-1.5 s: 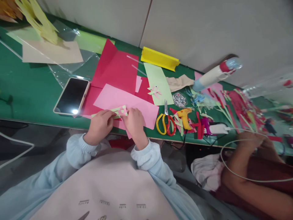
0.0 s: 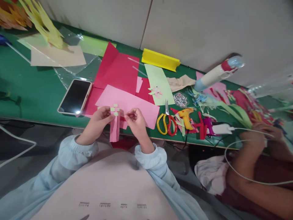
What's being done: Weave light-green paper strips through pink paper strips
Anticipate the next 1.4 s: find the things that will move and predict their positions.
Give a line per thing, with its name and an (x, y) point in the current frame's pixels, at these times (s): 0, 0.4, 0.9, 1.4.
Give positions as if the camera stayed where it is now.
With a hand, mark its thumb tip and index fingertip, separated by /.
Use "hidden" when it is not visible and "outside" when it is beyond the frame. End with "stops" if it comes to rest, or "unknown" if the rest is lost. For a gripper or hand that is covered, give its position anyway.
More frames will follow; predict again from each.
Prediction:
woven pink and light-green paper strips: (115, 115) (121, 111) (126, 116) (126, 117)
left hand: (117, 115)/(115, 110) (121, 113)/(120, 105) (127, 117)/(126, 112) (125, 119)/(125, 116)
right hand: (125, 115)/(130, 114) (125, 114)/(133, 114) (128, 118)/(135, 116) (132, 113)/(132, 110)

